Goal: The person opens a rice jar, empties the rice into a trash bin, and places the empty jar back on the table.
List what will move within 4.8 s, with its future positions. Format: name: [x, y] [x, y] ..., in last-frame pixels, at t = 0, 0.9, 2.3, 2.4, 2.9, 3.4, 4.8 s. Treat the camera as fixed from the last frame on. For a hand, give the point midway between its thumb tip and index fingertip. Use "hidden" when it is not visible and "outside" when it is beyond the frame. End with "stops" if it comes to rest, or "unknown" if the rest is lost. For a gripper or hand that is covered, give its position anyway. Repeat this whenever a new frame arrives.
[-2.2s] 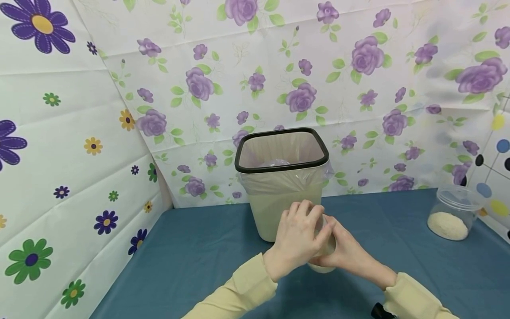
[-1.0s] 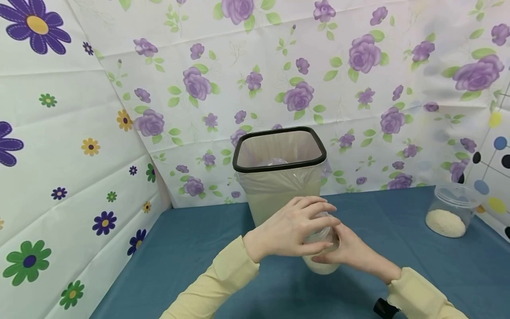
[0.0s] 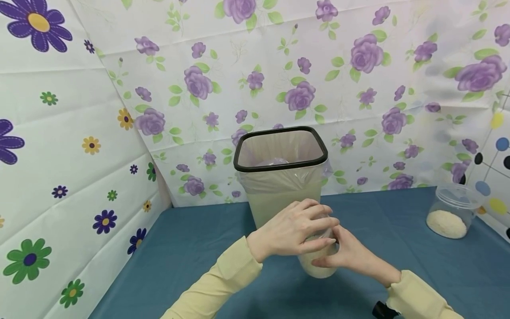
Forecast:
clear plastic rice jar: [318, 252] [320, 249] [326, 242] [328, 242] [331, 243] stops
clear round jar lid: [316, 229] [317, 227] hidden hidden hidden hidden [271, 266]
left hand: [330, 232] [325, 219] [301, 215] [299, 216] [295, 223] [289, 235] [284, 262]
right hand: [309, 242] [307, 231] [318, 232] [319, 232] [323, 232] stops

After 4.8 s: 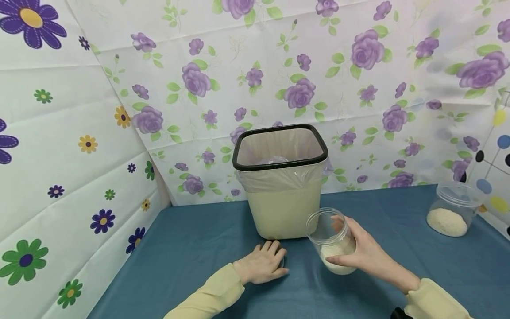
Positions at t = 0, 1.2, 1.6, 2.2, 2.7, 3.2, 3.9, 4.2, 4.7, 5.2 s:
clear plastic rice jar: [333, 242] [334, 242] [335, 242] [336, 242] [338, 240] [341, 238] [344, 236] [345, 236] [350, 230] [356, 222]
left hand: [283, 261] [285, 263] [284, 255] [282, 235] [277, 214] [263, 181] [236, 147] [233, 145] [235, 149] [236, 154]
right hand: [324, 233] [326, 234] [325, 234] [326, 233] [328, 231] [332, 229] [334, 227] [336, 227] [341, 222] [348, 214]

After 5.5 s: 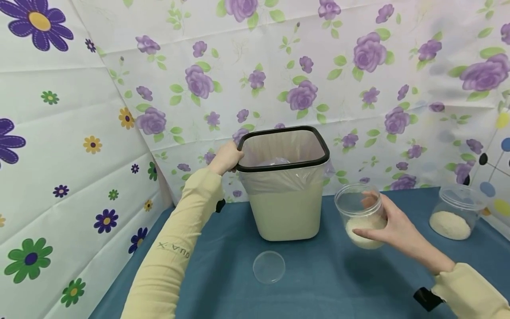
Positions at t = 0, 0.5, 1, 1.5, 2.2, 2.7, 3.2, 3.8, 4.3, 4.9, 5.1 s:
clear plastic rice jar: [362, 216] [368, 190] [365, 154] [355, 140] [340, 126] [333, 124] [326, 124] [322, 125] stops
right hand: [353, 209] [358, 185] [356, 156] [346, 138] [336, 122] [326, 124] [321, 126] [317, 127] stops

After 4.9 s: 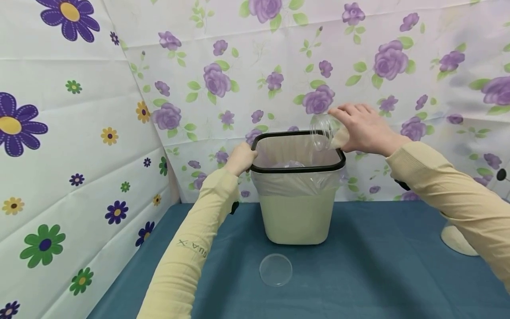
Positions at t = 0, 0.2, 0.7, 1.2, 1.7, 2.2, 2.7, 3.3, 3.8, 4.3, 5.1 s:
clear plastic rice jar: [337, 130] [337, 131] [336, 129] [334, 129] [334, 128] [332, 127] [330, 127] [324, 129] [319, 130] [315, 133] [314, 133]
right hand: [332, 131] [332, 132] [330, 132] [329, 131] [329, 130] [326, 128] [324, 128] [317, 129] [309, 133] [307, 139] [303, 137]

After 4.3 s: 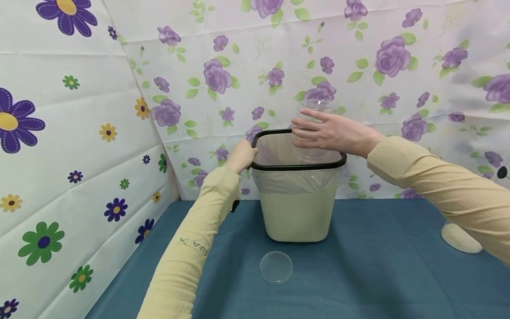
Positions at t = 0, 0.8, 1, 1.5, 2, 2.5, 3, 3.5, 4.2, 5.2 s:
clear plastic rice jar: [316, 130] [315, 131] [315, 131] [307, 131] [308, 129] [313, 129] [316, 129] [317, 122] [322, 116] [329, 122]
right hand: [308, 137] [304, 135] [304, 135] [305, 141] [302, 135] [305, 135] [312, 129] [315, 122] [319, 117] [322, 125]

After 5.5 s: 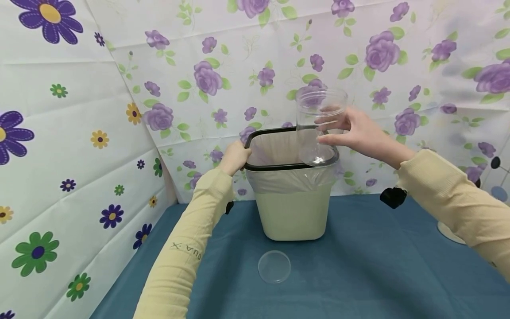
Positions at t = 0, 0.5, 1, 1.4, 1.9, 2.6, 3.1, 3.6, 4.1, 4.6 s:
clear plastic rice jar: [320, 126] [322, 138] [324, 149] [321, 169] [320, 185] [317, 207] [314, 223] [315, 230] [314, 236] [311, 241]
right hand: [313, 134] [322, 151] [317, 147] [315, 163] [315, 181] [312, 202] [309, 216] [310, 224] [309, 230] [307, 233]

